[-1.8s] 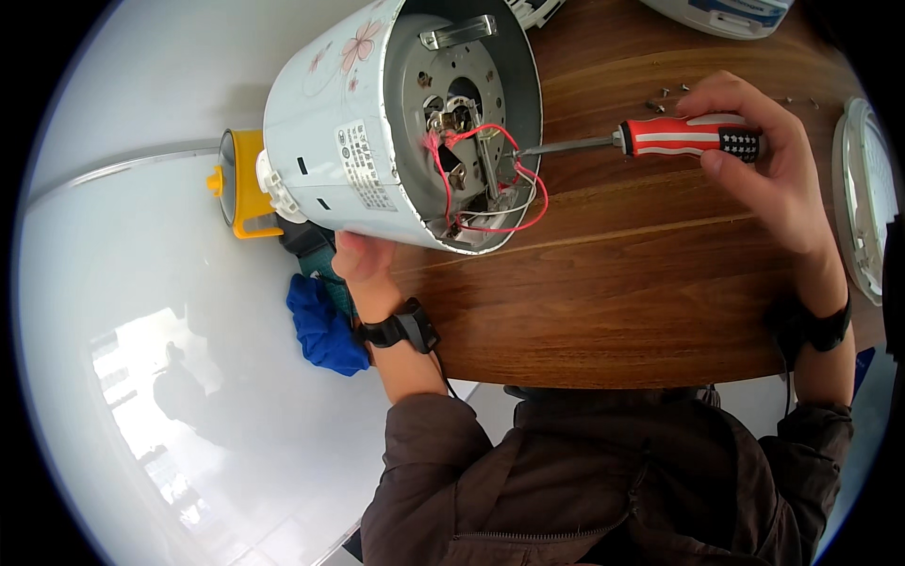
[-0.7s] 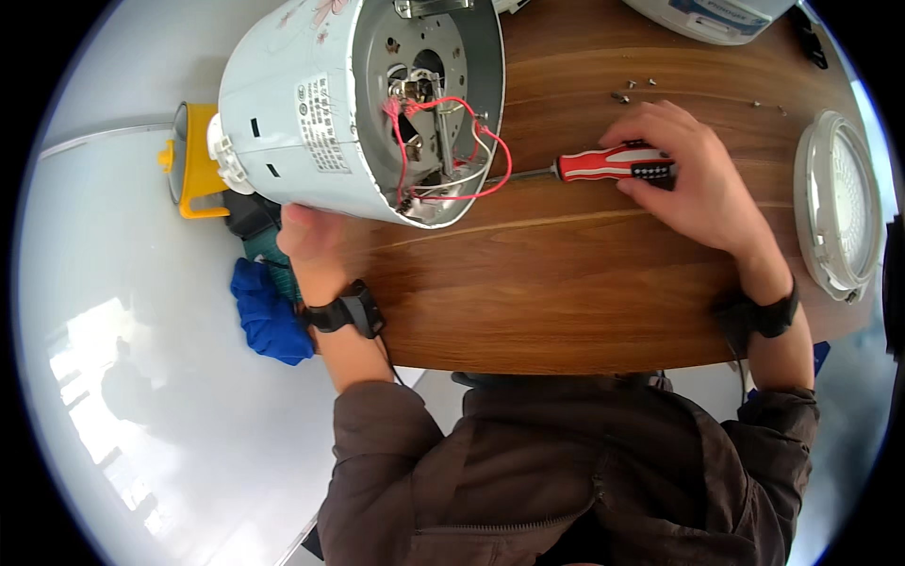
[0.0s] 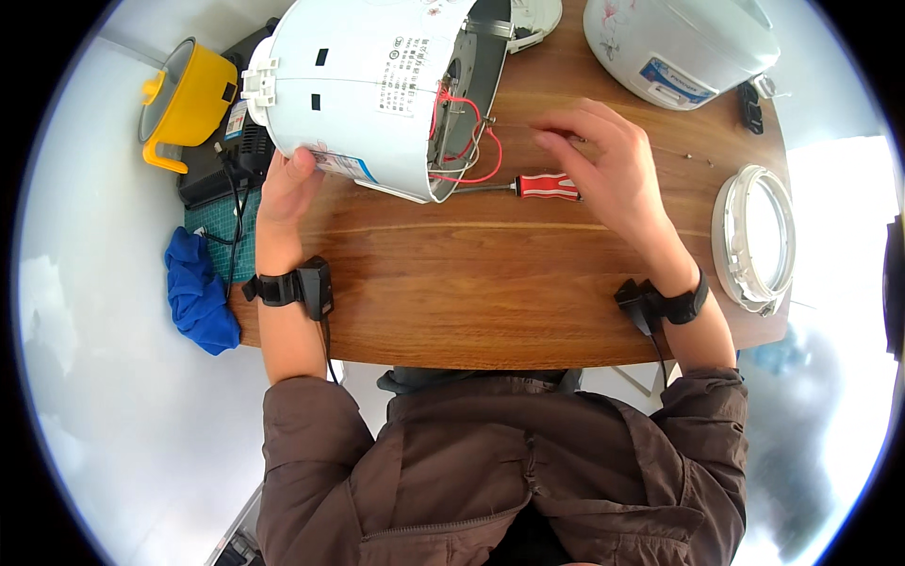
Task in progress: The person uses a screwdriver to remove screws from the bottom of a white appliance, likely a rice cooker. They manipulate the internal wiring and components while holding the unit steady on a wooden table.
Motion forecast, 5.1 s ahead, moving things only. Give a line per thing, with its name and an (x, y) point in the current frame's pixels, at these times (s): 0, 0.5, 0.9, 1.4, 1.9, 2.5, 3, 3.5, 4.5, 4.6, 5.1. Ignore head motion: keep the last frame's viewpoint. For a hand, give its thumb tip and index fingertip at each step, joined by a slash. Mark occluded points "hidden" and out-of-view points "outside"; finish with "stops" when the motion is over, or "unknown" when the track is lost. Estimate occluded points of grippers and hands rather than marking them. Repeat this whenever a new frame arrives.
small metal screw: hidden hidden hidden hidden hidden (505, 118) (509, 117) (510, 117) (517, 133) (522, 139) hidden
right hand: (544, 139)/(544, 122) (502, 126)/(504, 107) (499, 129)/(500, 113) (505, 128)/(505, 117) (508, 124)/(511, 116) (504, 128)/(509, 114) (507, 129)/(513, 115) (527, 108)/(520, 113) (520, 135)/(513, 125) (521, 137)/(512, 123) (622, 116)/(614, 106)

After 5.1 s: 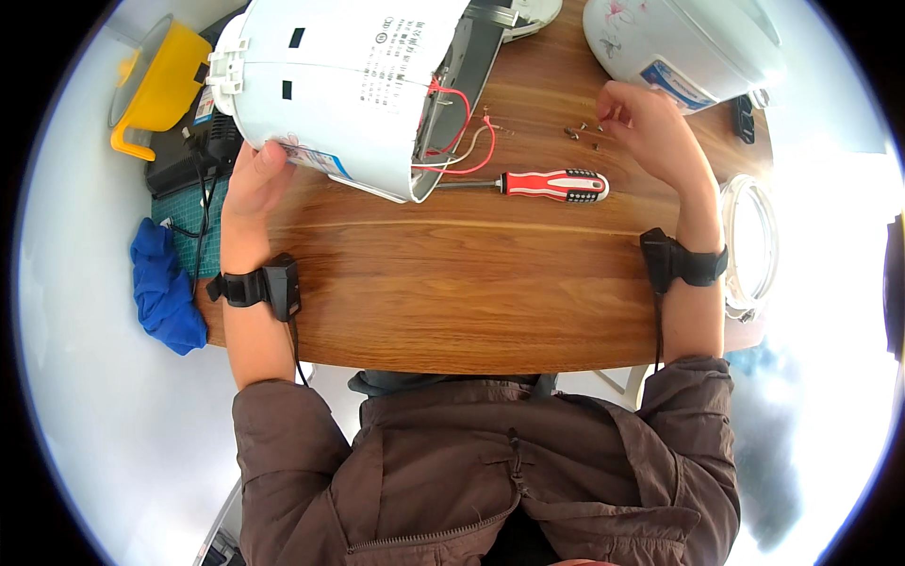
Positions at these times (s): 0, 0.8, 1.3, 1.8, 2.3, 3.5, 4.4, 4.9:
white floral rice cooker body: (356, 88) (353, 85) (349, 74) (344, 70) (348, 65) (345, 41) stops
stars-and-stripes screwdriver: (526, 184) (526, 184) (576, 188) (584, 107) (588, 94) (580, 41) (570, 40) (577, 40)
left hand: (258, 151)/(295, 95) (255, 156)/(295, 101) (265, 171)/(291, 102) (214, 176)/(265, 93) (232, 156)/(272, 92) (241, 149)/(272, 83) stops
right hand: (614, 117)/(606, 106) (582, 172)/(588, 155) (624, 195)/(614, 168) (623, 139)/(632, 103) (626, 124)/(633, 94) (667, 41)/(594, 33) (627, 38)/(602, 17) (618, 50)/(606, 21)

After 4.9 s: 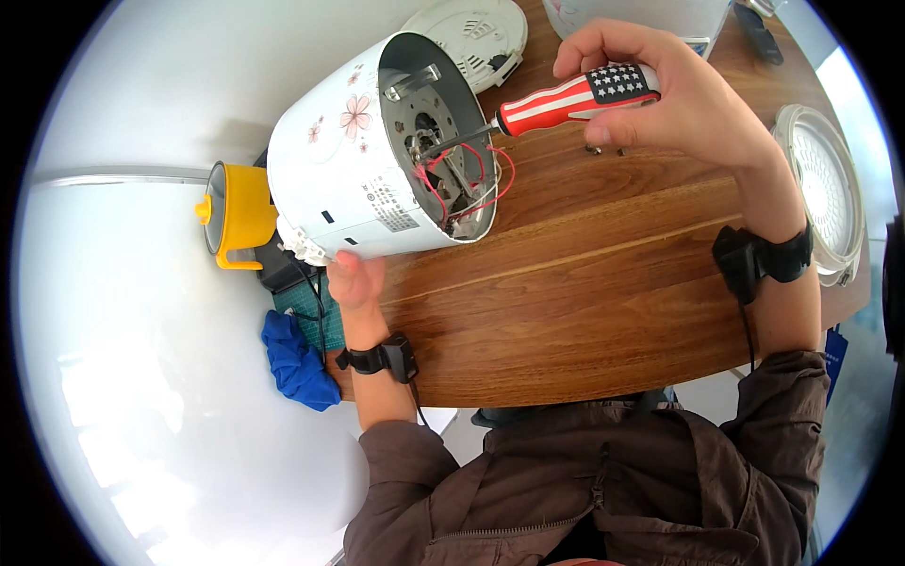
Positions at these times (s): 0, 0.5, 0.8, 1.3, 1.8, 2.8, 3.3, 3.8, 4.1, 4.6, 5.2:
stars-and-stripes screwdriver: (537, 110) (535, 108) (536, 115) (541, 124) (545, 127) (542, 141) (538, 146) (548, 134) (559, 133) (543, 137) (571, 124)
right hand: (580, 97)/(561, 67) (577, 89)/(563, 68) (575, 102)/(572, 87) (581, 107)/(567, 103) (585, 124)/(557, 101) (555, 144)/(550, 126) (553, 152)/(548, 131) (549, 150)/(543, 113) (508, 153)/(530, 151) (513, 149)/(504, 142) (582, 144)/(545, 103)

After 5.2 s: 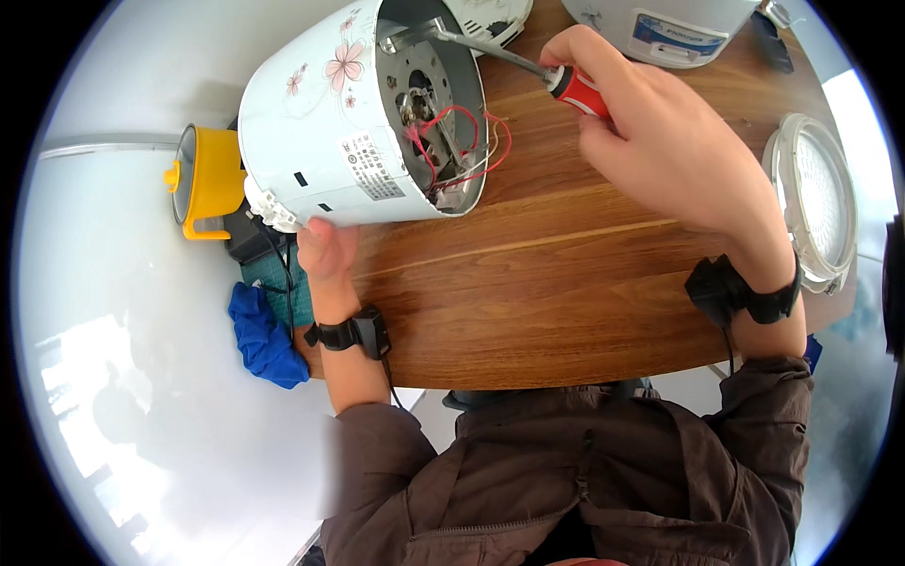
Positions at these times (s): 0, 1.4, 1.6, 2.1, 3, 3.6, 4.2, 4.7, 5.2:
white floral rice cooker body: (362, 113) (360, 116) (363, 113) (365, 111) (372, 122) (385, 122) stops
stars-and-stripes screwdriver: (580, 92) (534, 108) (542, 115) (552, 108) (493, 109) (504, 116) (507, 107) (508, 108) (506, 115)
left hand: (302, 230)/(315, 162) (300, 230)/(314, 162) (303, 228)/(314, 160) (305, 228)/(317, 159) (335, 215)/(336, 156) (344, 214)/(346, 155) stops
right hand: (590, 114)/(554, 67) (557, 110)/(530, 81) (538, 126)/(546, 104) (530, 113)/(540, 91) (433, 105)/(456, 117) (439, 110)/(452, 120) (452, 119)/(450, 105) stops

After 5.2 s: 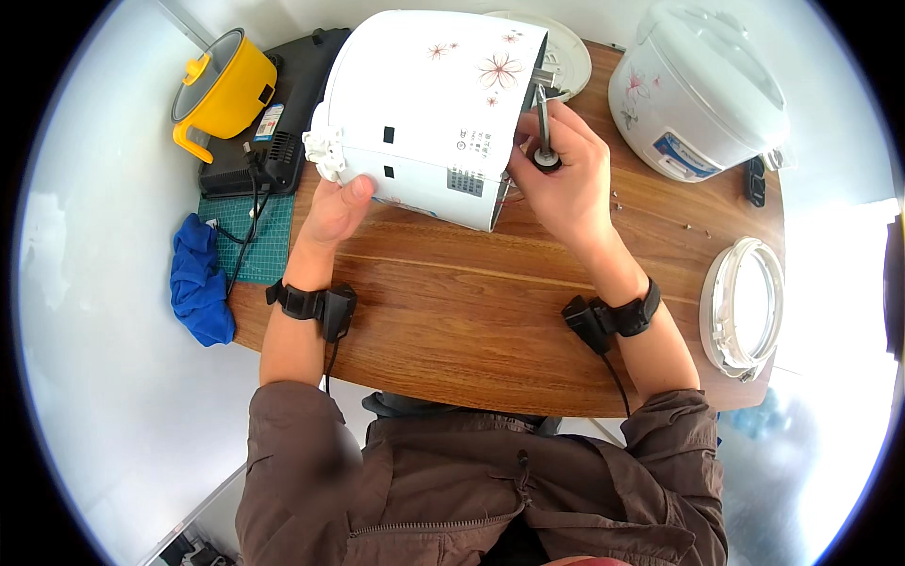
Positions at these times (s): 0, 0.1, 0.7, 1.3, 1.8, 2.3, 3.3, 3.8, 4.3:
stars-and-stripes screwdriver: (546, 160) (549, 163) (544, 167) (538, 170) (547, 174) (563, 171) (592, 175) (623, 203) (594, 225)
small metal screw: hidden hidden hidden hidden hidden (523, 135) (557, 138) (587, 162) (574, 171)
right hand: (503, 146)/(505, 133) (504, 144)/(507, 129) (500, 149)/(507, 137) (502, 152)/(508, 141) (512, 158)/(520, 145) (521, 146)/(523, 136) (570, 141)/(568, 143) (590, 170)/(595, 167) (573, 178)/(582, 172)

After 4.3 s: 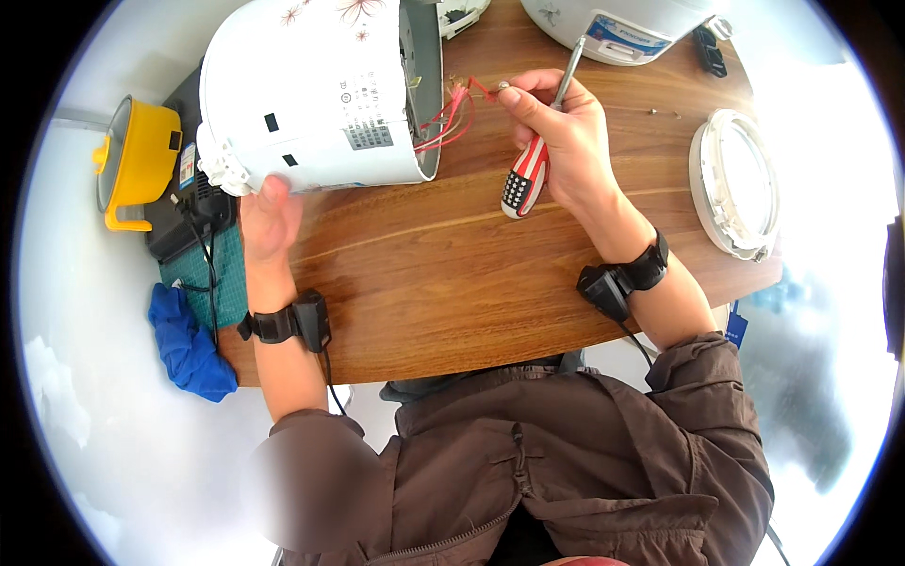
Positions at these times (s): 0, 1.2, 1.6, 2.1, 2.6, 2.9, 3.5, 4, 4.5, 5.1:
stars-and-stripes screwdriver: (544, 136) (544, 133) (543, 141) (585, 95) (621, 91) (552, 148) (534, 161) (532, 164) (509, 173) (519, 179)
left hand: (259, 184)/(265, 123) (255, 187)/(262, 123) (260, 186)/(259, 121) (254, 186)/(254, 123) (251, 186)/(253, 125) (250, 191)/(257, 130) (229, 213)/(247, 138) (227, 221)/(252, 140) (226, 206)/(250, 131) (201, 204)/(231, 128)
right hand: (503, 94)/(511, 85) (497, 106)/(509, 97) (508, 91)/(501, 88) (569, 102)/(570, 95) (585, 64)/(580, 66) (519, 89)/(494, 110) (490, 122)/(475, 125) (489, 128)/(473, 120) (483, 148)/(476, 111) (488, 155)/(478, 117)

